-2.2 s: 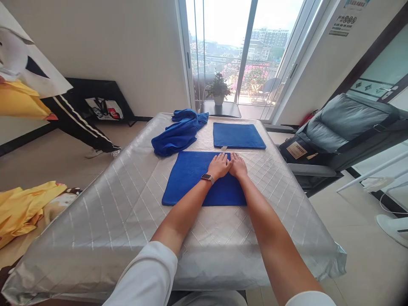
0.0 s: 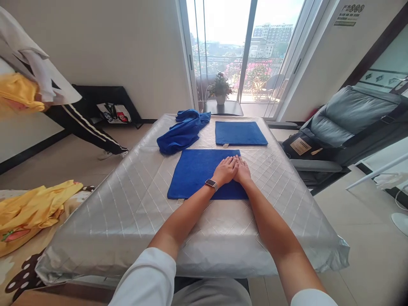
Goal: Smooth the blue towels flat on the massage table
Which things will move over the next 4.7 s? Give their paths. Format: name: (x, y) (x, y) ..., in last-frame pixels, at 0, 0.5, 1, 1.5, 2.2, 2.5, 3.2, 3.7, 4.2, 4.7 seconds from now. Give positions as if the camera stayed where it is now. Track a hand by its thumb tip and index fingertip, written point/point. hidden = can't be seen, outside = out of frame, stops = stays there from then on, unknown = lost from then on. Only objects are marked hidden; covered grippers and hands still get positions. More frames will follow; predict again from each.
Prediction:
left hand: (238, 167)/(238, 160) (195, 167)/(189, 160) (190, 167)/(183, 160) (191, 167)/(184, 159) (217, 179)/(213, 168) (191, 182)/(185, 170) (192, 185)/(185, 172) (231, 199)/(229, 182) (204, 203)/(203, 187) (190, 207)/(192, 192)
right hand: (232, 168)/(233, 158) (229, 164)/(235, 157) (232, 164)/(235, 156) (231, 178)/(235, 169) (230, 178)/(234, 169) (230, 178)/(235, 169) (233, 191)/(238, 179) stops

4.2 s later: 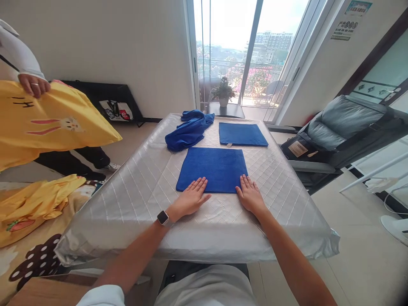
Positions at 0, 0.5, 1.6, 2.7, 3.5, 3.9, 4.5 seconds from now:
left hand: (210, 196)/(209, 182) (198, 199)/(200, 187) (198, 199)/(200, 189) (197, 170)/(190, 162) (197, 170)/(190, 162) (196, 171)/(189, 163) (239, 167)/(235, 159)

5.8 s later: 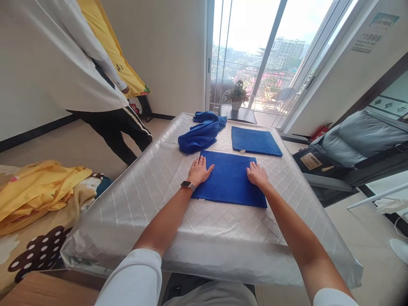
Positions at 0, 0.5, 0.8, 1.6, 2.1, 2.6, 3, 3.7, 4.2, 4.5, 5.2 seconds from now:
left hand: (213, 165)/(204, 158) (213, 165)/(204, 158) (213, 165)/(204, 158) (249, 163)/(243, 158) (215, 157)/(206, 151) (215, 156)/(207, 151) (215, 157)/(207, 151) (255, 175)/(252, 167) (217, 171)/(210, 162) (214, 170)/(206, 162) (214, 170)/(206, 161)
right hand: (248, 168)/(250, 162) (246, 163)/(250, 158) (246, 163)/(250, 158) (247, 163)/(249, 158) (246, 163)/(250, 158) (248, 165)/(250, 159) (245, 171)/(249, 165) (247, 175)/(248, 165) (245, 171)/(250, 164) (247, 171)/(250, 164) (247, 188)/(252, 179)

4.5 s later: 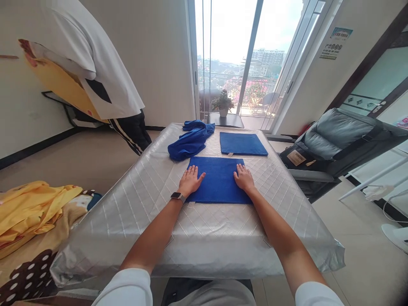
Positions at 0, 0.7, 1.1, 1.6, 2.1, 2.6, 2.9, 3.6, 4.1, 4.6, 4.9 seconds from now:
left hand: (204, 174)/(196, 167) (204, 173)/(196, 166) (240, 195)/(237, 183) (205, 195)/(201, 182) (205, 196)/(200, 183) (204, 196)/(199, 183) (193, 189)/(185, 180) (241, 177)/(236, 170) (205, 174)/(198, 167) stops
right hand: (235, 172)/(238, 165) (236, 188)/(240, 179) (237, 188)/(240, 179) (236, 187)/(240, 179) (236, 186)/(239, 178) (234, 175)/(238, 169) (234, 175)/(239, 169) (236, 177)/(238, 169) (235, 176)/(239, 169) (235, 176)/(239, 169) (233, 167)/(236, 164)

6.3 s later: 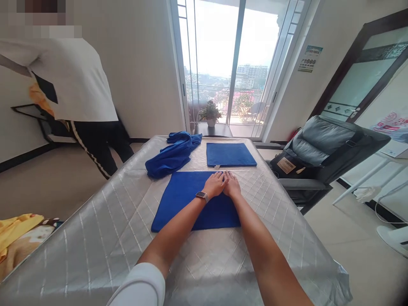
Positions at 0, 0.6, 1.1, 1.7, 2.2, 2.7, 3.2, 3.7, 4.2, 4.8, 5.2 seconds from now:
left hand: (227, 180)/(224, 175) (185, 177)/(178, 172) (185, 178)/(178, 172) (225, 184)/(220, 178) (195, 192)/(189, 183) (186, 192)/(180, 184) (183, 190)/(174, 183) (227, 210)/(223, 196) (179, 215)/(175, 200) (180, 217)/(174, 201) (185, 220)/(182, 203)
right hand: (222, 179)/(223, 172) (220, 178)/(224, 172) (220, 183)/(224, 175) (222, 184)/(224, 176) (220, 183)/(225, 175) (222, 195)/(224, 185) (222, 202)/(227, 191) (223, 203)/(226, 191) (223, 202)/(227, 191) (226, 225)/(228, 210) (226, 226)/(227, 210)

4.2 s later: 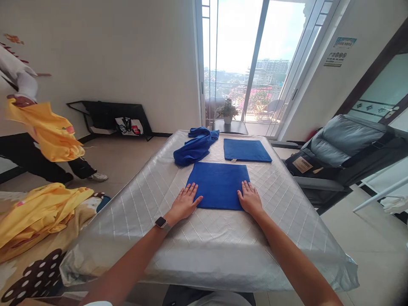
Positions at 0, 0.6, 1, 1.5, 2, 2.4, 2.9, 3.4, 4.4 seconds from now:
left hand: (201, 197)/(198, 186) (203, 199)/(197, 186) (207, 201)/(204, 188) (243, 209)/(242, 195) (202, 205)/(200, 192) (202, 206)/(202, 193) (202, 207)/(202, 203) (202, 206)/(201, 203) (183, 214)/(190, 211)
right hand: (239, 191)/(242, 182) (242, 210)/(244, 198) (242, 210)/(243, 198) (242, 210)/(243, 198) (243, 210)/(243, 198) (246, 209)/(243, 207) (246, 208)/(244, 207) (248, 205)/(244, 203) (266, 209)/(258, 204)

